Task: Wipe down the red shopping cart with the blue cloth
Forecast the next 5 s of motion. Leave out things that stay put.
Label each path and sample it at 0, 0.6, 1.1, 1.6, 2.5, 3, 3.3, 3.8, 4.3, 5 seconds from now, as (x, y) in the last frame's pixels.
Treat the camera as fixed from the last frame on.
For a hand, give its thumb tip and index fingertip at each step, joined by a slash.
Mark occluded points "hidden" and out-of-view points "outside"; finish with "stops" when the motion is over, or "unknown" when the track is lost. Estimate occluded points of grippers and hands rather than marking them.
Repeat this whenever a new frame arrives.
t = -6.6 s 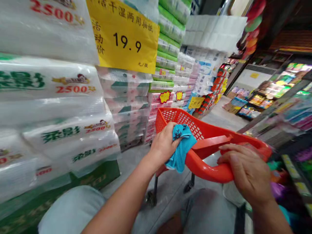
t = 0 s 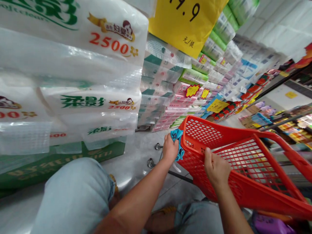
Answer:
red shopping cart: (236, 164) (234, 166) (232, 163) (233, 166) (216, 143) (209, 143) (212, 143) (210, 141) (207, 140) (204, 140)
blue cloth: (178, 142) (185, 155) (184, 174) (165, 146) (180, 149) (180, 152) (184, 145) (179, 131) (174, 122) (187, 176)
left hand: (174, 140)/(175, 135) (183, 156)/(181, 145) (183, 174)/(180, 163) (167, 146)/(165, 140) (181, 154)/(181, 147) (180, 153)/(180, 145) (183, 147)/(183, 138) (179, 133)/(179, 125) (172, 123)/(174, 114) (184, 173)/(185, 165)
right hand: (207, 150)/(207, 163) (198, 173)/(203, 187) (197, 169)/(201, 182) (207, 228)/(211, 231) (204, 178)/(199, 185) (208, 177)/(204, 189) (210, 175)/(207, 184) (215, 180)/(213, 190) (212, 177)/(208, 187) (209, 175)/(208, 185)

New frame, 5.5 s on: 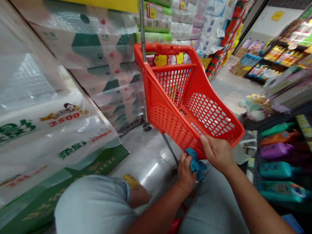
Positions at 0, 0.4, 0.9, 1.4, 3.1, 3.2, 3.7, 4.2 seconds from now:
red shopping cart: (183, 107) (185, 107) (183, 109) (188, 111) (197, 121) (200, 121) (234, 111) (234, 116)
blue cloth: (196, 165) (198, 164) (156, 129) (152, 105) (123, 95) (126, 89) (160, 82) (158, 70)
left hand: (192, 161)/(189, 153) (194, 161)/(191, 152) (157, 131)/(154, 126) (151, 109)/(148, 99) (118, 97)/(133, 79) (121, 95)/(135, 79) (152, 92)/(165, 80) (157, 76)/(168, 72)
right hand: (201, 138)/(204, 148) (200, 139)/(203, 149) (197, 145)/(200, 154) (212, 144)/(212, 149) (236, 125)/(231, 128) (236, 123)/(229, 123) (228, 132)/(220, 141) (238, 139)/(231, 150)

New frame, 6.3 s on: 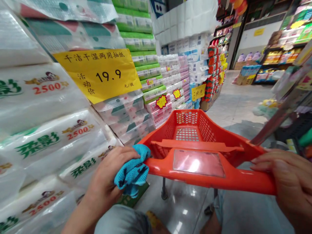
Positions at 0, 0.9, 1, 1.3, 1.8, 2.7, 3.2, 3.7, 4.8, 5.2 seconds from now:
red shopping cart: (191, 144) (198, 145) (199, 146) (195, 138) (193, 140) (185, 140) (185, 135) (183, 133) (183, 136) (183, 136)
blue cloth: (133, 172) (166, 181) (167, 165) (194, 163) (203, 167) (197, 161) (194, 155) (182, 157) (180, 166) (177, 177)
left hand: (132, 172)/(140, 159) (168, 176)/(174, 166) (169, 163)/(178, 159) (193, 157)/(208, 158) (197, 160)/(212, 161) (195, 169)/(200, 162) (191, 158)/(192, 149) (181, 160)/(180, 153) (178, 162)/(175, 160) (174, 169)/(177, 170)
right hand: (269, 165)/(256, 170) (282, 129)/(261, 136) (278, 128)/(260, 136) (273, 127)/(255, 135) (264, 113)/(247, 124) (237, 136)/(253, 149) (226, 125)/(236, 136) (225, 123)/(237, 134) (228, 124)/(238, 134) (228, 125)/(239, 135)

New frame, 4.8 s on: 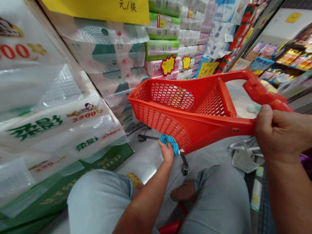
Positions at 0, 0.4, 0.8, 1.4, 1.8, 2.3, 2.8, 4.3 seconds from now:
red shopping cart: (190, 114) (190, 114) (191, 113) (196, 113) (200, 112) (201, 113) (198, 113) (191, 112)
blue cloth: (170, 144) (167, 154) (164, 162) (159, 108) (173, 101) (163, 111) (161, 110) (180, 123)
left hand: (169, 139)/(166, 136) (167, 146)/(168, 147) (165, 153)/(166, 151) (161, 100)/(163, 99) (173, 108)/(172, 109) (169, 111)/(155, 100) (163, 117)/(155, 111) (181, 132)/(179, 120)
right hand: (262, 112)/(272, 127) (263, 113)/(273, 128) (261, 111)/(266, 127) (259, 110)/(258, 126) (261, 110)/(259, 126) (263, 111)/(259, 126) (260, 111)/(259, 127) (259, 114)/(270, 128)

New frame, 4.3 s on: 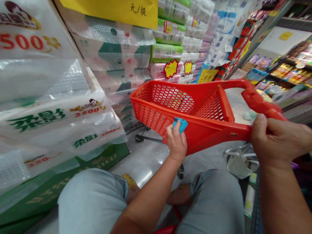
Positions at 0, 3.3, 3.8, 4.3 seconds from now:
blue cloth: (181, 125) (164, 124) (171, 129) (174, 148)
left hand: (182, 134)/(180, 123) (162, 127)/(157, 123) (169, 131)/(165, 125) (177, 155)/(176, 147)

